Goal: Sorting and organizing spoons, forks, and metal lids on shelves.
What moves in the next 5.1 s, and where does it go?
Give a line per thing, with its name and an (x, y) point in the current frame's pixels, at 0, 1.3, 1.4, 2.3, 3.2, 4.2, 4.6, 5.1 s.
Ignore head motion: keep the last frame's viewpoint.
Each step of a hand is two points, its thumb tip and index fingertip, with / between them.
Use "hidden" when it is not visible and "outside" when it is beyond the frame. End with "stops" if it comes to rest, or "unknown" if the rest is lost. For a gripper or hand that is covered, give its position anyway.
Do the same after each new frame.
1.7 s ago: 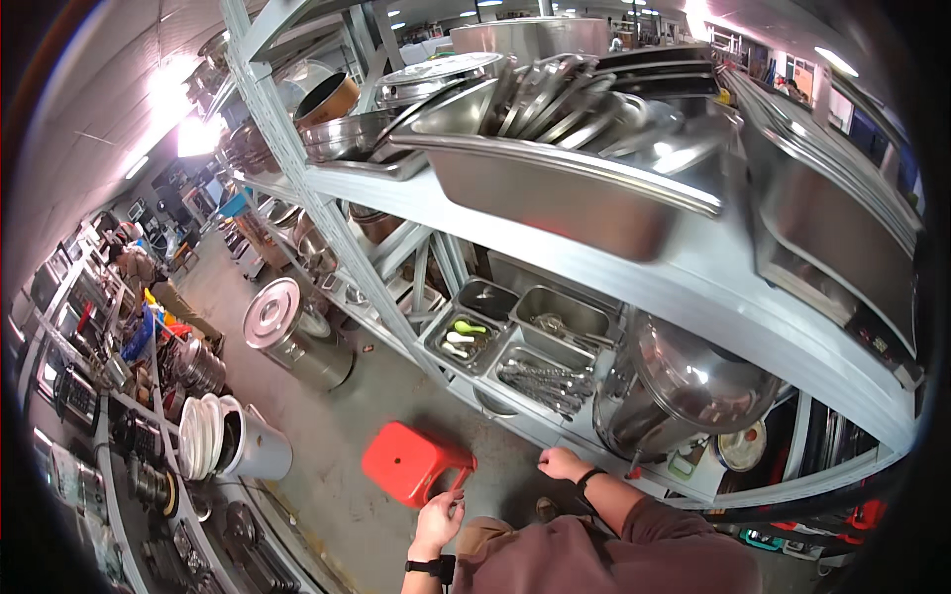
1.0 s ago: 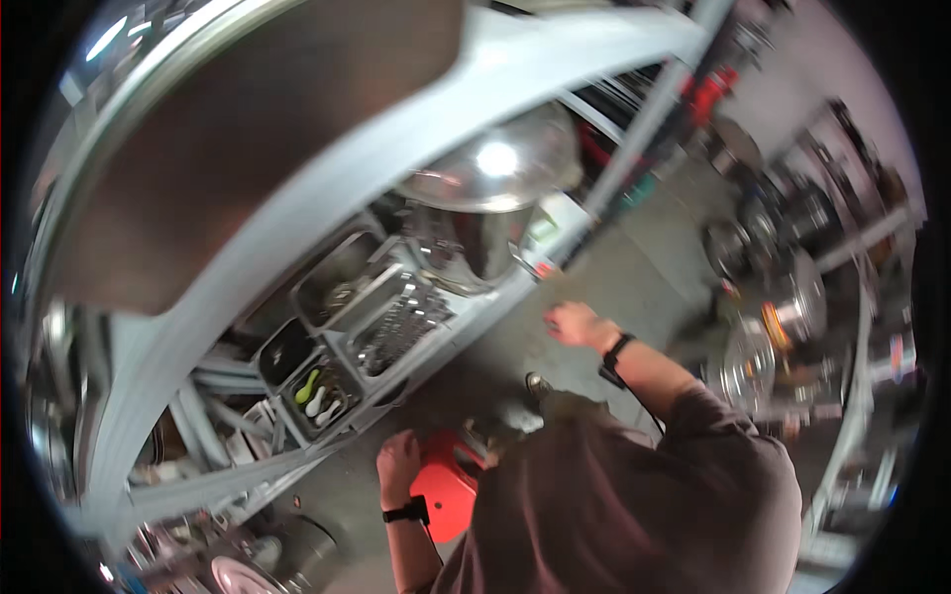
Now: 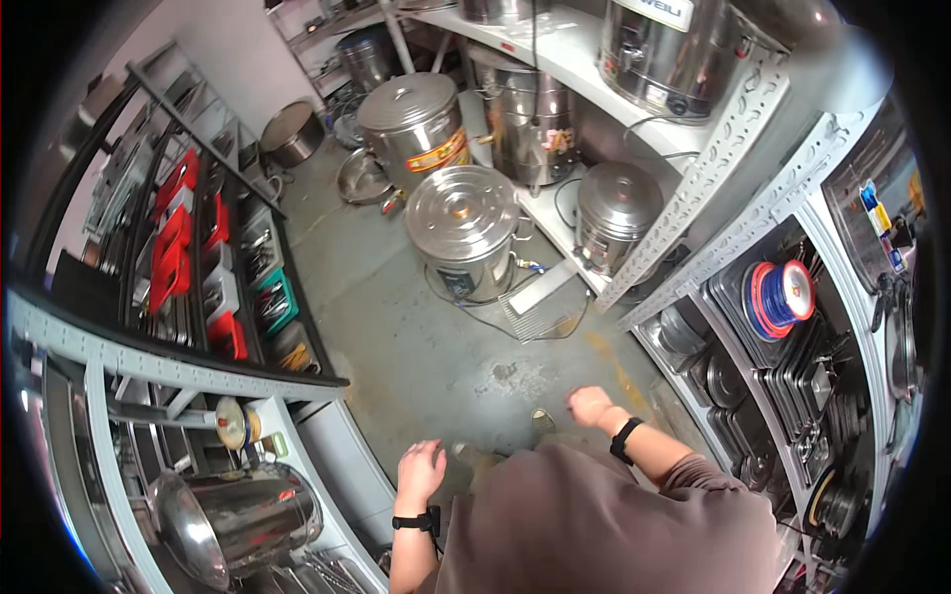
stack of red and blue bowls: (777, 298) (777, 298) (777, 298) (799, 298) (765, 301) hidden hidden hidden
left hand: (443, 453)/(438, 443) (665, 359)/(673, 345) (703, 346)/(711, 324) (760, 303)/(771, 265) (427, 414)/(426, 407) (298, 284)/(299, 283) (264, 268)/(260, 266) (197, 270)/(183, 272)
right hand: (571, 413)/(575, 407) (735, 414)/(741, 407) (753, 398)/(761, 389) (785, 331)/(805, 307) (504, 348)/(494, 336) (388, 221)/(385, 216) (374, 211)/(372, 207) (298, 190)/(296, 188)

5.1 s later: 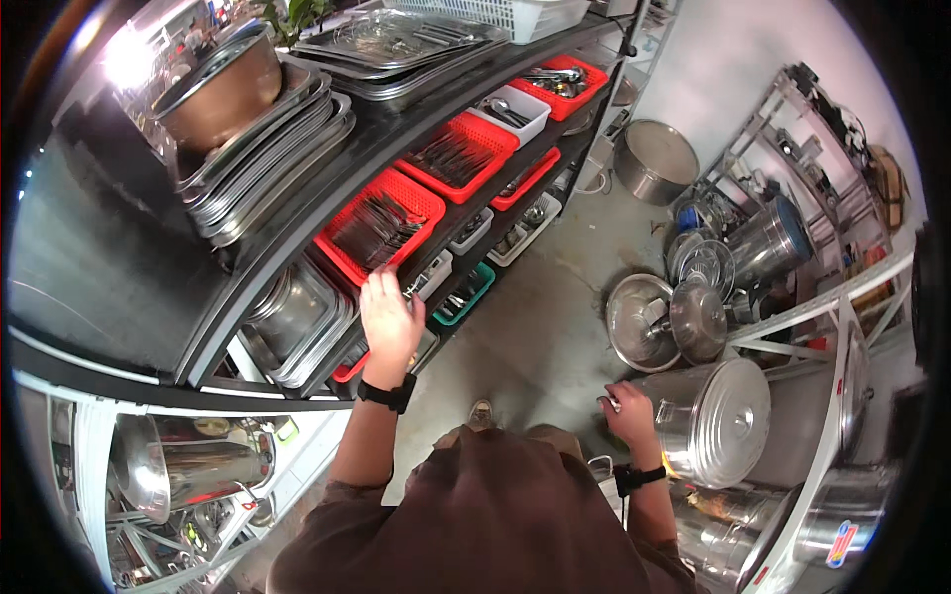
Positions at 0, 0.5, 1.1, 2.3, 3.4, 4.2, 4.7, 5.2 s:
left hand: (414, 298)/(395, 269) (412, 276)/(385, 272) (395, 282)/(390, 280) (398, 280)/(388, 277) stops
right hand: (603, 403)/(607, 391) (553, 258)/(547, 241) (483, 193)/(479, 182) (486, 187)/(480, 181) stops

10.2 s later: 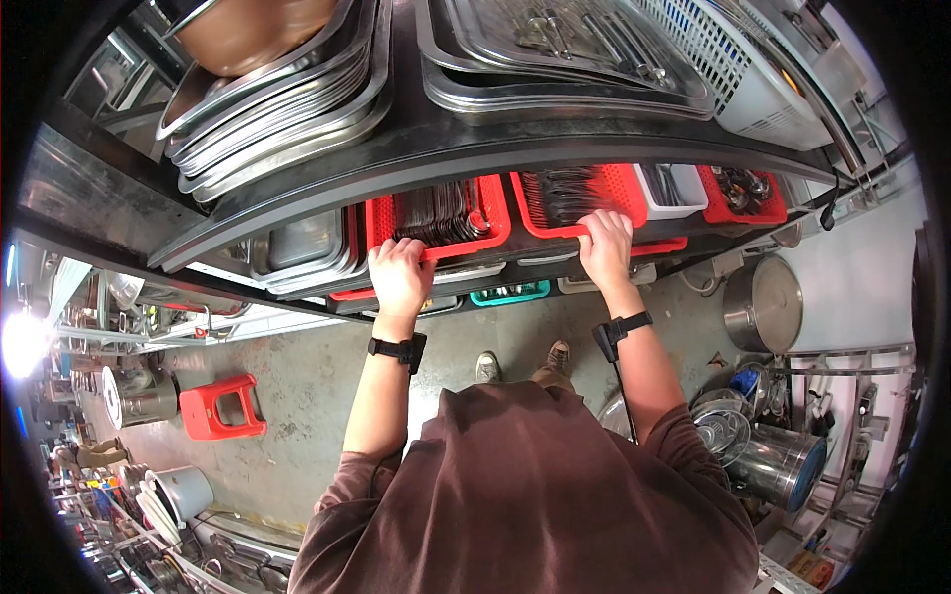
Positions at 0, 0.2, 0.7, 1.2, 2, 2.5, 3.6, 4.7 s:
left hand: (432, 261)/(422, 252) (431, 261)/(423, 248) (435, 265)/(417, 225) (466, 233)/(443, 201) (432, 255)/(406, 219) (432, 257)/(397, 227) (428, 258)/(397, 241) (469, 248)/(462, 219)
right hand: (583, 233)/(583, 225) (582, 233)/(582, 226) (578, 234)/(579, 225) (572, 235)/(573, 230) (569, 235)/(570, 229) (573, 234)/(576, 229) (575, 234)/(575, 231) (549, 247)/(559, 207)

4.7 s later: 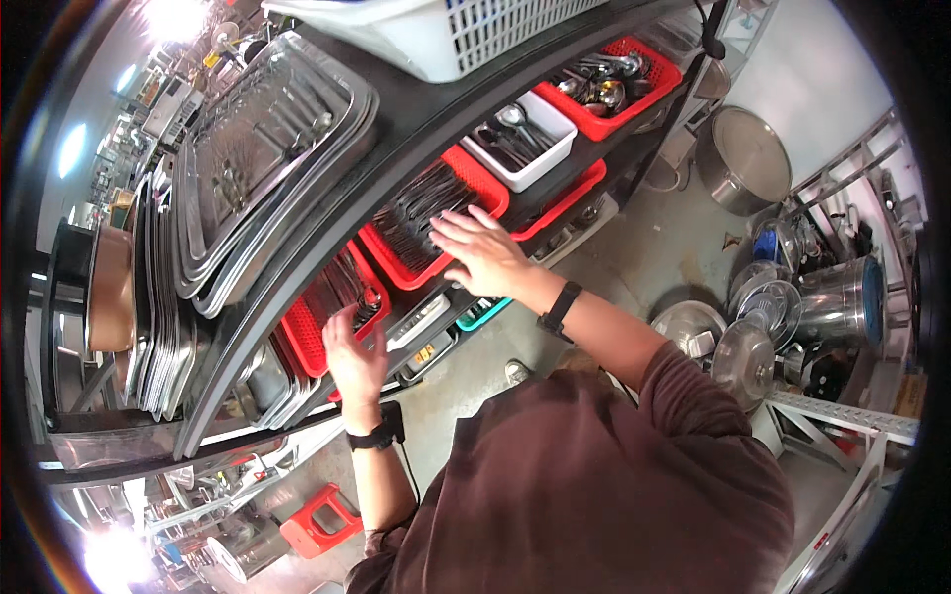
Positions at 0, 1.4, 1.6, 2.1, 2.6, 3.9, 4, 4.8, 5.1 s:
left hand: (376, 324)/(355, 306) (471, 246)/(442, 258) (471, 247)/(441, 259) (464, 247)/(436, 259) (461, 250)/(434, 265) (464, 250)/(435, 261) (464, 251)/(435, 261) (473, 242)/(441, 254) (474, 241)/(442, 255)
right hand: (449, 275)/(435, 235) (526, 186)/(537, 181) (526, 188)/(535, 182) (602, 140)/(618, 95) (607, 132)/(617, 105) (607, 130)/(622, 108) (606, 130)/(621, 107) (527, 183)/(531, 179) (532, 181)/(532, 181)

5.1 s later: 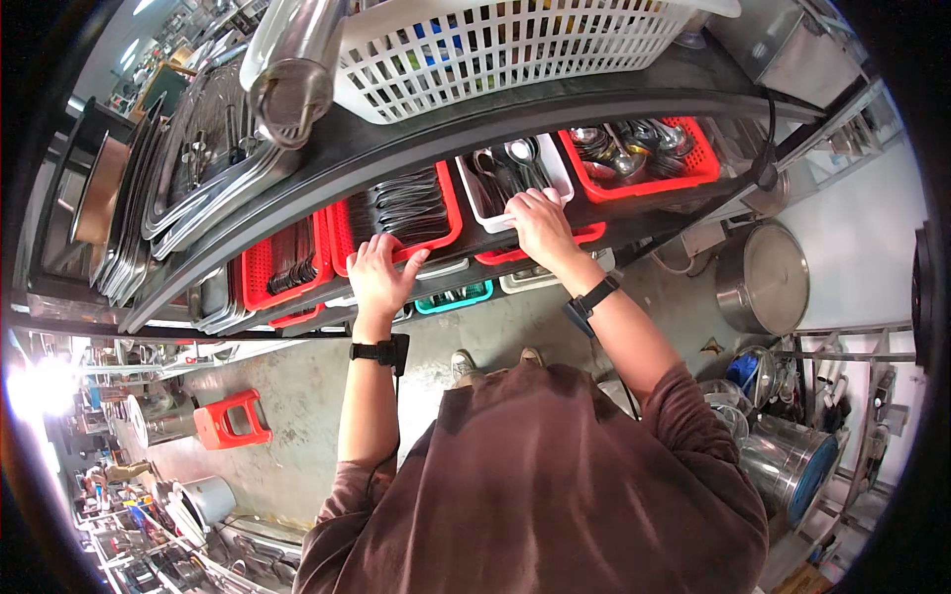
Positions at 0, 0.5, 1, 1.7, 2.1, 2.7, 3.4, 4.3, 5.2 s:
left hand: (427, 251)/(396, 250) (424, 251)/(394, 250) (423, 251)/(393, 250) (418, 251)/(390, 250) (417, 252)/(389, 250) (398, 262)/(385, 243) (411, 303)/(411, 298) (438, 285)/(435, 277) (324, 317)/(306, 309)
right hand: (512, 216)/(512, 217) (508, 215)/(508, 216) (503, 215)/(503, 214) (498, 219)/(497, 211) (593, 200)/(612, 178) (551, 299)/(554, 296) (491, 391)/(495, 391) (507, 465)/(510, 464) (489, 403)/(494, 399)

